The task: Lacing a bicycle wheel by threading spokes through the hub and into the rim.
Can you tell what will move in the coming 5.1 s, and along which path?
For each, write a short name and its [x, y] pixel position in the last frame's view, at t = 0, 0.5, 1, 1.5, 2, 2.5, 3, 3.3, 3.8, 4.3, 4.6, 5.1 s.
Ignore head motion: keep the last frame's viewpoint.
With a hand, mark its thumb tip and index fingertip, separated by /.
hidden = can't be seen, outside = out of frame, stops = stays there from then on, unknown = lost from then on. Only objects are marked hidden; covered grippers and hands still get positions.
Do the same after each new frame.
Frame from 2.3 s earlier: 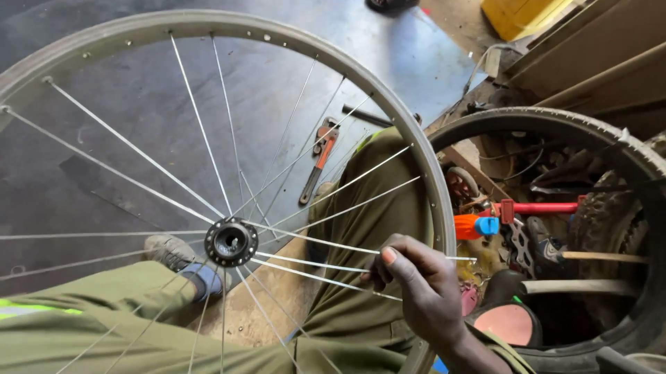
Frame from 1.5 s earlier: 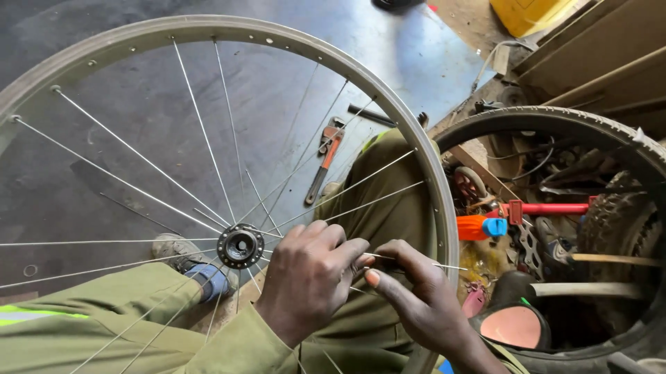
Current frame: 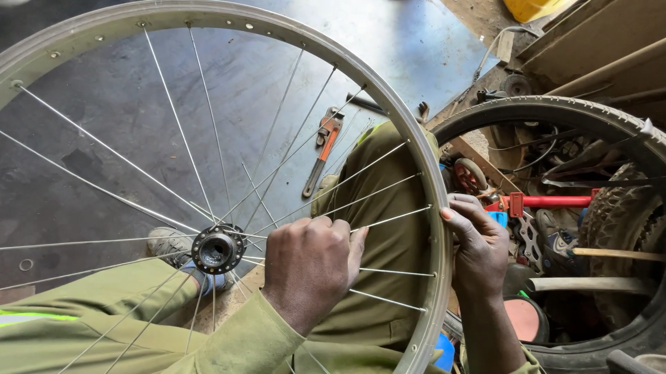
thin steel spoke: [353, 231] [353, 230] [351, 224] [334, 214] stops
left hand: [365, 231]/[335, 255] [365, 231]/[333, 255] [366, 226]/[335, 246] [430, 214]/[419, 207] [430, 207]/[423, 215] [424, 210]/[426, 212] [422, 215]/[422, 214] [421, 211]/[424, 216] [422, 208]/[424, 215] [423, 208]/[422, 214] stops
right hand: [444, 212]/[441, 205] [444, 212]/[441, 205] [444, 212]/[441, 210] [444, 212]/[445, 219] [447, 212]/[446, 213] [448, 209]/[443, 207] [450, 207]/[445, 207] [451, 207]/[445, 205] [456, 205]/[446, 207] [449, 204]/[440, 205] [447, 204]/[439, 207] [449, 202]/[440, 211]

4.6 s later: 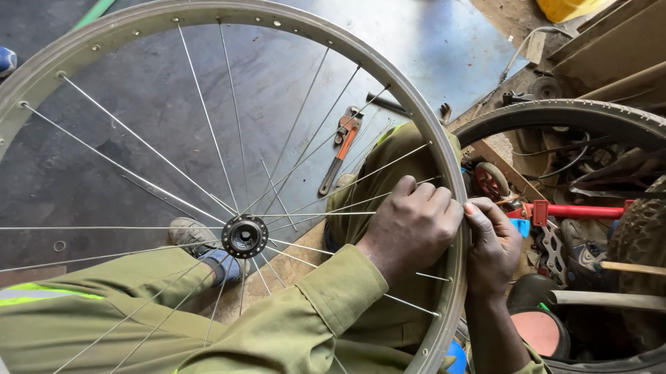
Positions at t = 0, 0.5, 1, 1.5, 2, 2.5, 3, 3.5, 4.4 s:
right hand: [467, 206]/[459, 208] [470, 204]/[460, 213] [483, 204]/[473, 200] [482, 204]/[470, 201] [484, 204]/[468, 205] [484, 202]/[469, 202] stops

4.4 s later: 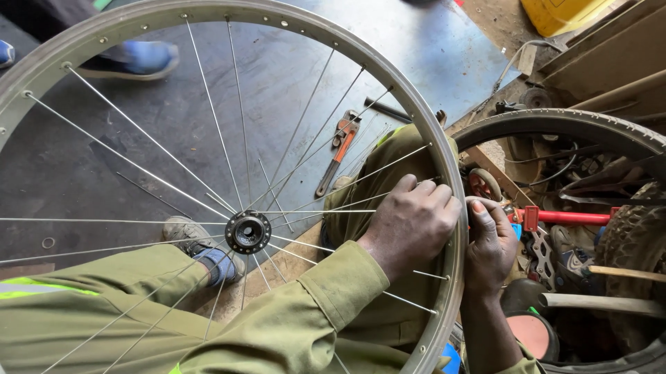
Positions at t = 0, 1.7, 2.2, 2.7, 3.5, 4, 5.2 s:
silver bicycle wheel with black hub: [248, 232] [250, 232] [256, 231] [263, 228] [242, 236] stops
thin steel spoke: [354, 211] [393, 214] [353, 207] stops
left hand: [448, 217]/[444, 215] [355, 234]/[362, 240] [76, 369]/[54, 317] outside [224, 229]/[252, 216] [229, 221]/[248, 217] [231, 207]/[238, 211]
right hand: [481, 204]/[468, 200] [450, 206]/[459, 204] [443, 211]/[457, 189] [445, 207]/[449, 183] [439, 198]/[439, 177] [441, 193]/[446, 165] [445, 168]/[443, 157]

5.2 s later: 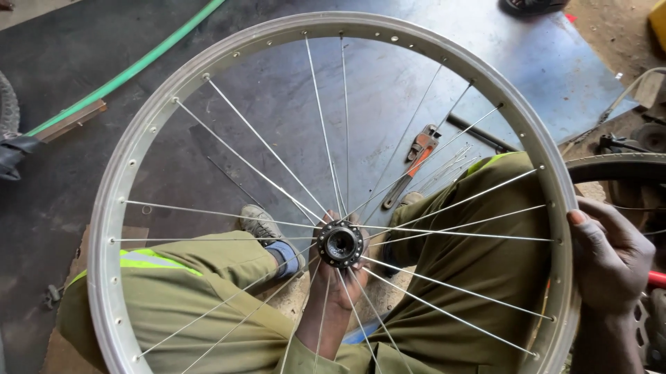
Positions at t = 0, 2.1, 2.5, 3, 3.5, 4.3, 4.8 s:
left hand: [331, 214]/[338, 219] [328, 238]/[330, 213] [323, 220]/[342, 221] [326, 230]/[344, 233] [327, 234]/[345, 230] [339, 241]/[357, 209] [341, 237]/[358, 211]
right hand: [576, 214]/[572, 200] [501, 320]/outside [491, 194]/[499, 181] [477, 99]/[484, 57] [459, 88]/[452, 73] [456, 90]/[452, 73] [452, 89]/[450, 72]

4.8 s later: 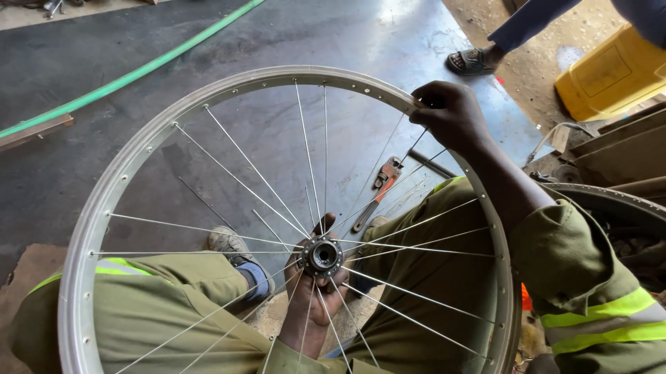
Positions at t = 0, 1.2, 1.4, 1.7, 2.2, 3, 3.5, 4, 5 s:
silver bicycle wheel with black hub: [322, 256] [318, 254] [320, 252] [326, 252] [334, 255] [327, 254] [306, 241] [307, 241] [301, 252]
left hand: [320, 239]/[335, 217] [314, 236]/[327, 228] [315, 236]/[331, 224] [324, 252]/[334, 241] [326, 265]/[336, 259] [325, 237]/[339, 215] [303, 231]/[319, 204] [307, 230]/[322, 205] [295, 246]/[300, 217]
right hand: [412, 118]/[411, 105] [299, 272]/[305, 246] [299, 264]/[310, 247] [301, 265]/[313, 247] [296, 268]/[317, 251] [427, 251]/[429, 230] [477, 235]/[480, 225] [488, 255]/[507, 224] [476, 151]/[479, 138]

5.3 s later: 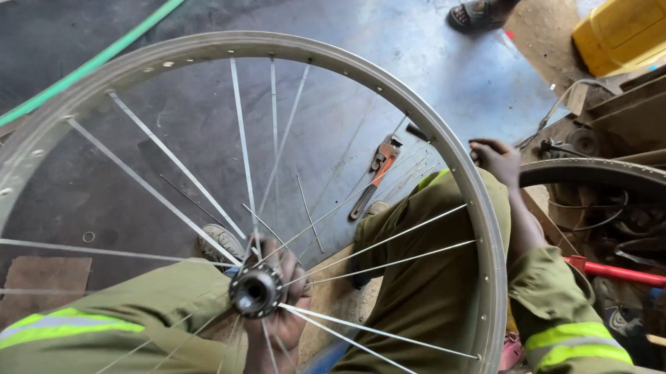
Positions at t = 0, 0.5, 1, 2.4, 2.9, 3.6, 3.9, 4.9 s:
silver bicycle wheel with black hub: [256, 290] [170, 217] [163, 211] [239, 273] [273, 270] [279, 271] stops
thin steel spoke: hidden hidden hidden [510, 120] [437, 226] [400, 252] [364, 250] [338, 238]
left hand: [249, 265]/[255, 239] [169, 255]/[140, 222] [177, 240]/[150, 213] [224, 262]/[233, 226] [259, 260]/[269, 240] [265, 252]/[273, 231] [270, 248]/[273, 230] [269, 243]/[273, 230]
right hand: [471, 145]/[469, 141] [414, 185]/[418, 177] [404, 170]/[415, 180] [513, 149]/[493, 123] [411, 254]/[421, 229] [397, 267]/[390, 247] [349, 269]/[340, 243] [279, 275]/[268, 245]

